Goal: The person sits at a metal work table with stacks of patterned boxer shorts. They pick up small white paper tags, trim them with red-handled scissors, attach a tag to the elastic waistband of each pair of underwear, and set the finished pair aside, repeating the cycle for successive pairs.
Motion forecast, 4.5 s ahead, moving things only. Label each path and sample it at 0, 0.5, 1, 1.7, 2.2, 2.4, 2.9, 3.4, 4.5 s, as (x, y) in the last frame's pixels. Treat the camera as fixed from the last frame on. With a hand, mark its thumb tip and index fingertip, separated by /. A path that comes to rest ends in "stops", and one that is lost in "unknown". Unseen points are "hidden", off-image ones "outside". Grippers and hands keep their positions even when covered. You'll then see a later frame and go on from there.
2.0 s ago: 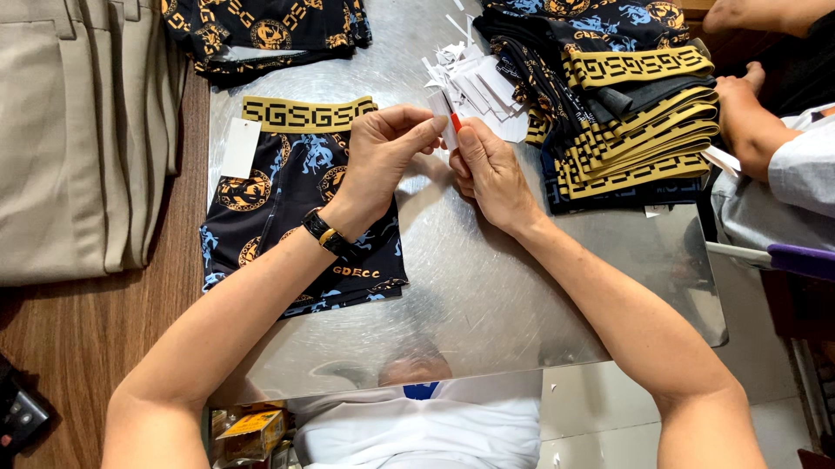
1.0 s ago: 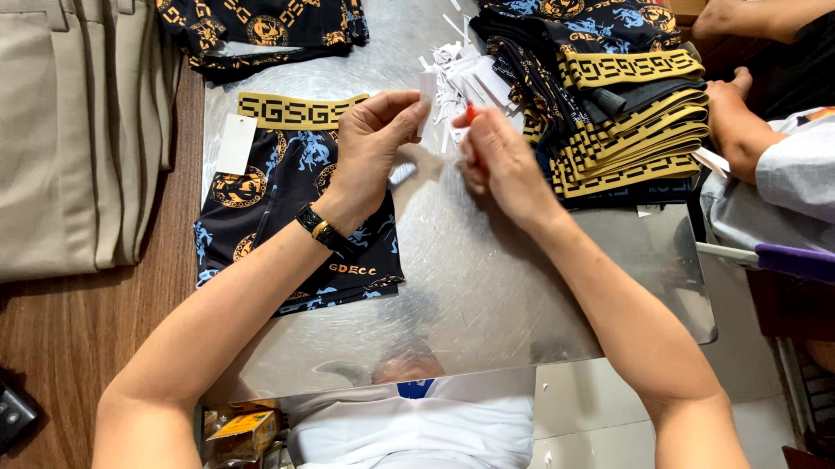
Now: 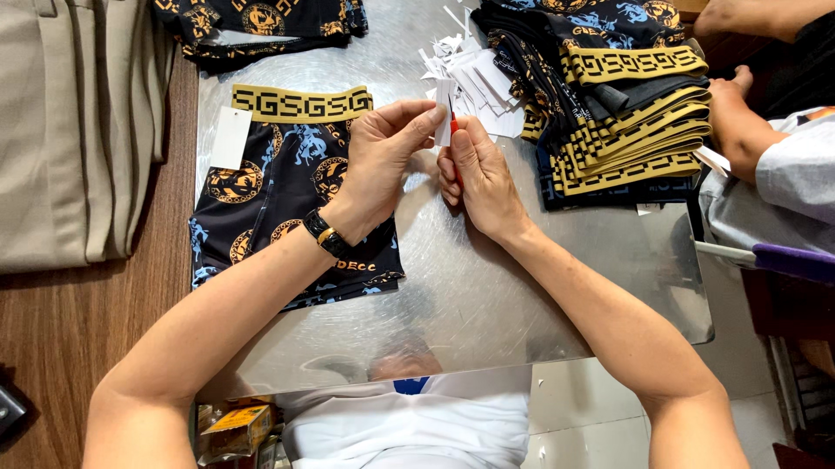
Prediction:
red-handled thread snips: (454, 125) (455, 125) (456, 126) (454, 128) (454, 129) (466, 129) (505, 126) (480, 126) (452, 123)
small white paper tag: (442, 113) (442, 113) (439, 122) (435, 129) (434, 134) (435, 129) (449, 131) (421, 103) (419, 104)
right hand: (461, 134)/(435, 143) (465, 130)/(440, 148) (470, 130)/(447, 155) (467, 129)/(447, 155) (467, 128)/(449, 156) (486, 116)/(455, 143) (470, 127)/(483, 127) (498, 110)/(467, 130) (463, 124)/(448, 150)

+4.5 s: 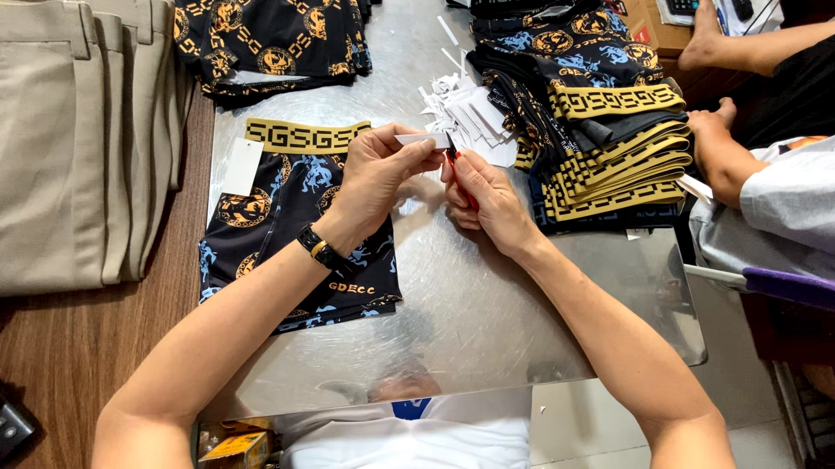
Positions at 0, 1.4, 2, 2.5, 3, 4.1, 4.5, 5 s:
red-handled thread snips: (454, 159) (451, 162) (483, 128) (471, 170) (464, 162) (439, 167) (445, 163) (432, 161)
small white paper tag: (423, 141) (423, 144) (395, 118) (425, 189) (421, 182) (397, 181) (392, 168) (374, 158)
left hand: (426, 140)/(434, 140) (428, 149)/(432, 151) (404, 119)/(411, 119) (415, 193)/(436, 173) (402, 185)/(406, 173) (383, 186)/(391, 176) (380, 168)/(383, 163) (370, 164)/(372, 159)
right hand: (464, 159)/(450, 184) (462, 164)/(461, 189) (483, 112)/(457, 135) (438, 172)/(446, 180) (437, 172)/(441, 176) (418, 172)/(423, 180) (422, 172)/(431, 185) (427, 163)/(421, 177)

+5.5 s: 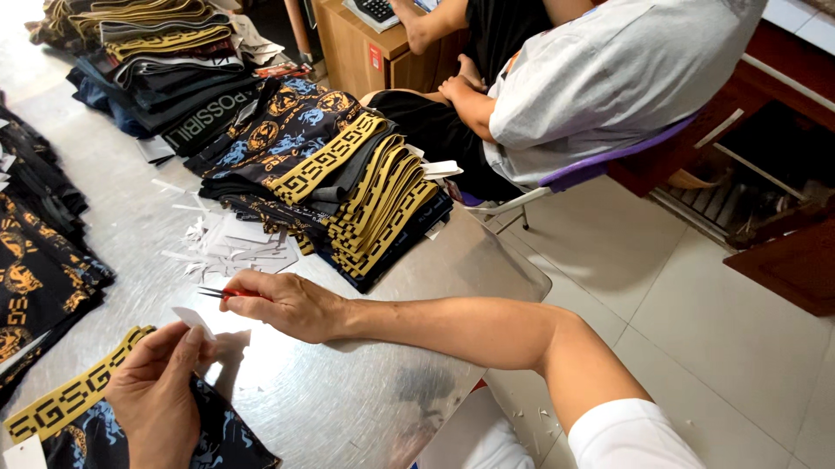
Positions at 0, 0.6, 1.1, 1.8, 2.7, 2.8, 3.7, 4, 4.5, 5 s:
red-handled thread snips: (232, 294) (239, 277) (216, 272) hidden hidden outside (217, 251) (229, 266) (211, 271) (215, 265)
small white paper tag: (193, 320) (206, 307) (185, 292) (184, 301) (189, 294) (177, 292) (175, 286) (187, 301) (177, 307) (177, 311)
left hand: (194, 335)/(192, 327) (202, 320)/(209, 312) (184, 300)/(189, 292) (184, 304)/(190, 295) (187, 300)/(191, 288) (175, 295)/(180, 282) (172, 287)/(181, 278) (186, 314)/(190, 303) (178, 309)/(177, 298) (176, 317)/(179, 306)
right hand: (233, 300)/(225, 306) (243, 286)/(239, 298) (228, 271)/(233, 293) outside unknown

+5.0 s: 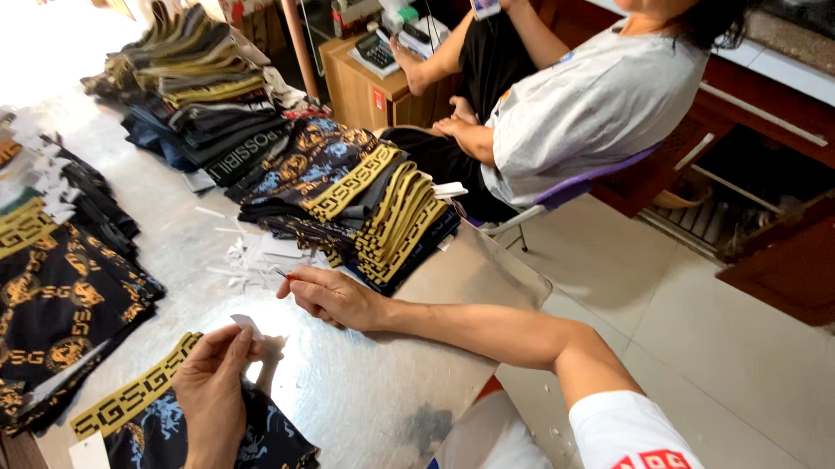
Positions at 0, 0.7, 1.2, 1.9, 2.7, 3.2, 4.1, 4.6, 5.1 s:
red-handled thread snips: (290, 278) (216, 290) (260, 300) (272, 287) (271, 286) (280, 282) (286, 288) (284, 288) (275, 277)
small white paper tag: (247, 326) (246, 326) (235, 329) (240, 282) (240, 279) (236, 281) (259, 289) (255, 286) (247, 278)
left hand: (247, 331)/(248, 321) (241, 332)/(242, 322) (233, 335)/(233, 326) (234, 291)/(239, 283) (235, 289)/(240, 280) (228, 284)/(235, 281) (249, 286)/(257, 284) (248, 286)/(255, 286) (235, 283)/(245, 279)
right hand: (294, 281)/(280, 296) (227, 295)/(210, 314) (264, 307)/(259, 315) (282, 289)/(283, 304) (279, 286)/(282, 302) (286, 276)/(293, 299) (290, 281)/(300, 302) (289, 282)/(299, 302) (283, 271)/(286, 294)

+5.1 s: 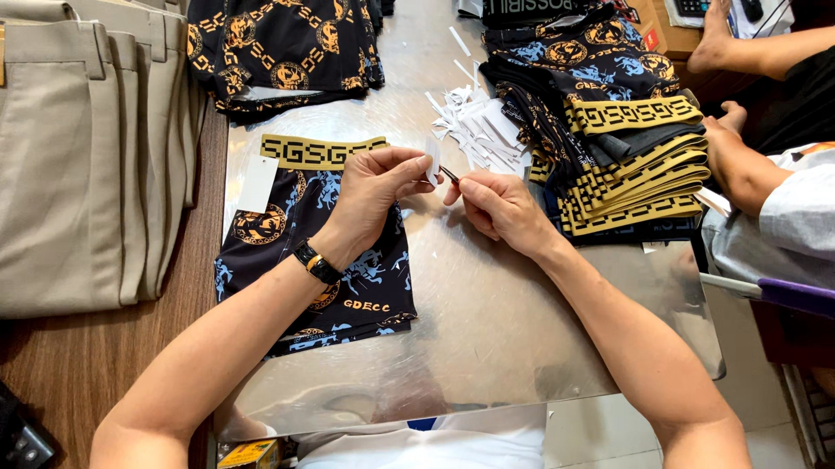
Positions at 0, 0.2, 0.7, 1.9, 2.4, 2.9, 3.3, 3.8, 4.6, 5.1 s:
red-handled thread snips: (455, 181) (452, 180) (449, 176) hidden (419, 262) (448, 214) (474, 169) (464, 172) (461, 177) (469, 163)
small white paper tag: (433, 162) (432, 159) (433, 159) (418, 173) (422, 145) (432, 152) (433, 147) (439, 159) (442, 165) (440, 157)
left hand: (420, 158)/(430, 160) (422, 159)/(431, 159) (423, 156)/(432, 154) (413, 157)/(420, 162) (422, 131)/(426, 137) (433, 146)/(439, 145) (432, 140)/(440, 142) (433, 155)/(440, 158) (434, 160)/(441, 164) (431, 153)/(438, 157)
right hand: (468, 181)/(450, 203) (464, 182)/(447, 202) (461, 179)/(447, 198) (508, 15)/(483, 1) (439, 267)/(422, 256) (539, 79)/(506, 71) (485, 166)/(471, 191) (478, 166)/(465, 194) (469, 167)/(460, 198) (474, 167)/(462, 176)

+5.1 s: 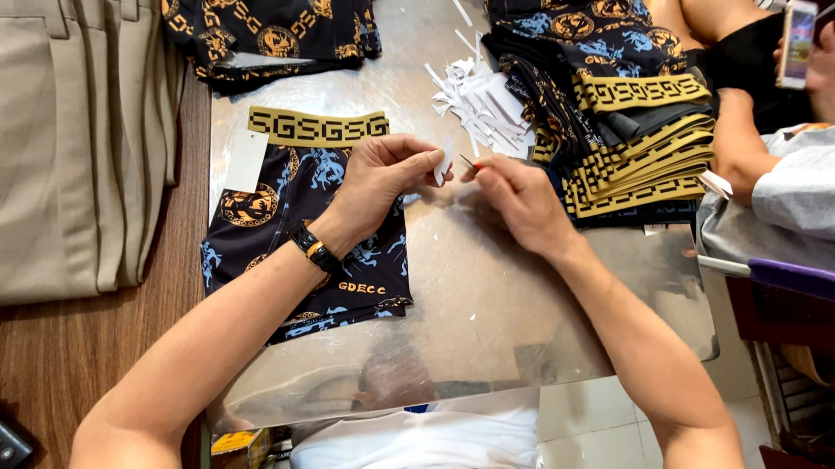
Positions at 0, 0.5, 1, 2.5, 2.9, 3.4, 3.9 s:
red-handled thread snips: (475, 168) (460, 167) (453, 162) (461, 175) (461, 175) (461, 178) (470, 163)
right hand: (481, 173)/(466, 180) (459, 176)/(456, 173) (456, 167)/(451, 166) (470, 168)/(455, 194) (468, 171)/(457, 195) (469, 173)/(460, 197) (459, 176)/(467, 160)

